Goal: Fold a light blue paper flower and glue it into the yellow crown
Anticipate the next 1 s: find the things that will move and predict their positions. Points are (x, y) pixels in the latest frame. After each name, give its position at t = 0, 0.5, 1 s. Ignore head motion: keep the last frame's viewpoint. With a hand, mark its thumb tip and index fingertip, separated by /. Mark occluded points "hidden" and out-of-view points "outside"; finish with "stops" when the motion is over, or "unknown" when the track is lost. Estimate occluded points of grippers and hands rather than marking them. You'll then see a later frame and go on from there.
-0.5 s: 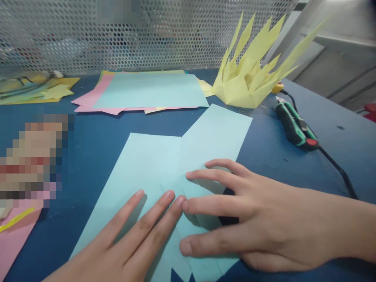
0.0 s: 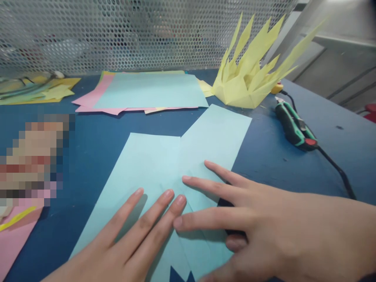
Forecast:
right hand: (236, 247)/outside (257, 243)/outside outside/(222, 251)

